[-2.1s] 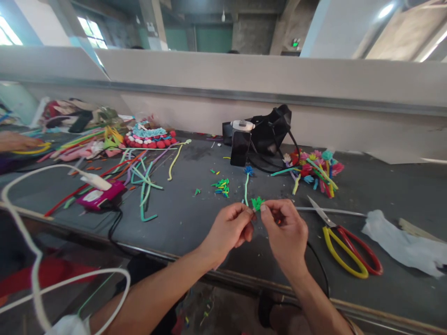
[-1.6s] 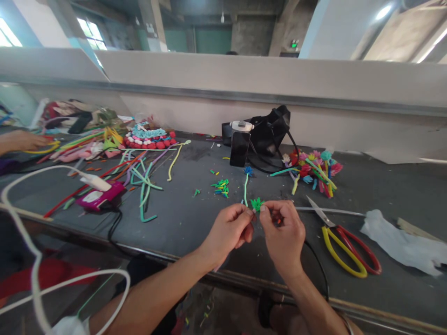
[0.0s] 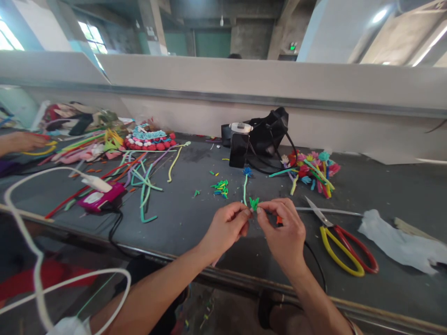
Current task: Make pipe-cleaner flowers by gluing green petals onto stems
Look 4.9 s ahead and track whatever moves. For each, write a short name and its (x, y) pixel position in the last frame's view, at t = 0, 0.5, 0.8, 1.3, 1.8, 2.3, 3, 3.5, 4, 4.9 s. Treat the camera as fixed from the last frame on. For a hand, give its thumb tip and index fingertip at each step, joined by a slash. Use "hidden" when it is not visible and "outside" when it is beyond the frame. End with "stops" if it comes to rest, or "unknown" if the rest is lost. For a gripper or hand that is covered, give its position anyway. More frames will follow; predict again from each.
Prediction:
green pipe-cleaner flower with pink stem: (254, 205) (251, 199) (248, 198) (210, 172) (222, 183) (245, 192) (256, 201) stops
small green pipe-cleaner petal: hidden hidden hidden (224, 228) (239, 222) (258, 214) (261, 205) hidden hidden hidden
left hand: (252, 209)/(252, 222) (249, 203)/(249, 212) (246, 201)/(246, 211) (213, 181)/(212, 184) (223, 190)/(224, 195) (245, 200)/(245, 206) (256, 208)/(253, 215) (258, 209)/(253, 217) (259, 211)/(256, 220) (257, 207)/(257, 216)
right hand: (262, 208)/(260, 210) (272, 207)/(269, 204) (271, 207)/(267, 205) (237, 219)/(233, 220) (230, 220)/(228, 223) (259, 208)/(259, 202) (268, 206)/(264, 208) (266, 208)/(262, 210) (266, 208)/(263, 211) (272, 209)/(268, 203)

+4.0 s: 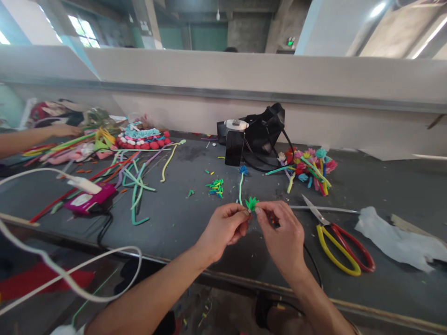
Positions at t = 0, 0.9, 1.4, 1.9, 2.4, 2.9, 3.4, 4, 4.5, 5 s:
green pipe-cleaner flower with pink stem: (251, 204) (253, 202) (254, 206) (248, 200) (244, 196) (238, 191) (236, 190) (234, 190) (240, 194) (243, 196)
blue hot glue gun: (275, 220) (275, 220) (275, 220) (275, 220) (278, 212) (294, 207) (301, 207) (288, 214) (281, 222) (279, 225)
left hand: (253, 212)/(250, 221) (251, 208)/(251, 217) (254, 211)/(250, 223) (246, 206)/(247, 214) (243, 208)/(243, 210) (237, 200)/(238, 205) (236, 199)/(237, 204) (236, 200)/(235, 205) (239, 203)/(239, 210) (241, 204)/(241, 212)
right hand: (261, 209)/(257, 212) (267, 210)/(262, 204) (264, 214)/(257, 207) (281, 209)/(282, 201) (275, 221)/(285, 216) (283, 219)/(283, 215) (287, 216)/(284, 207) (276, 231)/(274, 224) (271, 233)/(267, 225) (268, 239)/(266, 235)

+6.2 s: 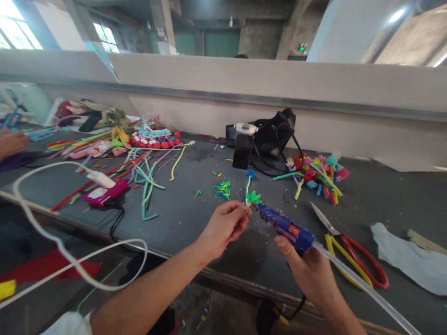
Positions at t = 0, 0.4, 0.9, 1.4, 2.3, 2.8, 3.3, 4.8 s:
right hand: (275, 239)/(278, 249) (274, 238)/(275, 247) (274, 239)/(275, 246) (274, 239)/(276, 246) (274, 240)/(277, 247) (277, 239)/(281, 251) (289, 246)/(276, 234) (285, 233)/(278, 239)

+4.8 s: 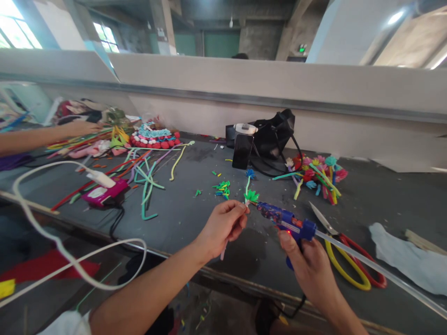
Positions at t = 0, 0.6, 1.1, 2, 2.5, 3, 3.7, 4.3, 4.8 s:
green pipe-cleaner flower with pink stem: (251, 197) (252, 198) (253, 199) (253, 199) (252, 198) (233, 185) (230, 190) (234, 192) (234, 193)
blue hot glue gun: (290, 223) (291, 224) (292, 225) (292, 226) (293, 226) (287, 224) (280, 208) (274, 209) (273, 210)
left hand: (249, 204)/(248, 213) (249, 205)/(249, 214) (248, 205)/(248, 214) (248, 207)/(249, 214) (250, 207)/(245, 214) (233, 195)/(232, 199) (229, 198)/(224, 206) (233, 201)/(228, 208) (233, 201)/(228, 209)
right hand: (283, 233)/(277, 238) (282, 234)/(277, 239) (282, 236)/(277, 239) (283, 235)/(278, 238) (282, 235)/(282, 251) (278, 235)/(282, 239) (278, 221)/(271, 221) (266, 225)/(264, 221) (265, 225)/(263, 215)

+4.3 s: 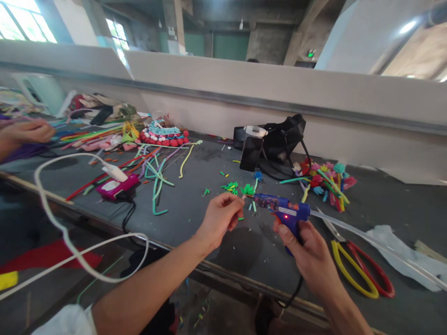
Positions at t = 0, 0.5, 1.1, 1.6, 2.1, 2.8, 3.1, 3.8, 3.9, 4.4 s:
green pipe-cleaner flower with pink stem: (247, 192) (247, 192) (248, 194) (248, 192) (251, 194) (252, 196) (252, 196) (240, 183) (239, 184) (232, 182)
blue hot glue gun: (287, 211) (285, 212) (288, 213) (298, 213) (295, 214) (295, 216) (295, 216) (291, 221) (293, 222) (288, 219)
left hand: (246, 201)/(240, 208) (246, 201)/(241, 209) (247, 202)/(242, 209) (247, 201)/(247, 208) (250, 203)/(250, 211) (250, 204)/(250, 211) (250, 203)/(251, 211) (240, 194)/(241, 199) (239, 194)/(239, 200) (232, 190)/(233, 196)
right hand: (280, 226)/(275, 222) (277, 226)/(274, 216) (279, 228)/(276, 217) (293, 224)/(285, 227) (295, 225)/(285, 235) (291, 226)/(290, 237) (290, 227)/(291, 241) (290, 238)/(292, 236) (292, 238)/(295, 238) (292, 229)/(293, 235)

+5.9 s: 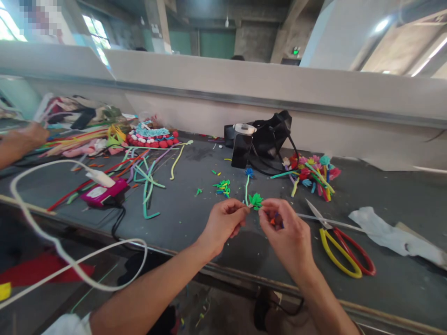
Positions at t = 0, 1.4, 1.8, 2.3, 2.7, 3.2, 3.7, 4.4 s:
right hand: (266, 212)/(262, 209) (264, 212)/(265, 208) (270, 210)/(269, 207) (262, 213)/(262, 215) (267, 213)/(266, 218) (260, 261)/(271, 275) (270, 218)/(268, 216) unknown

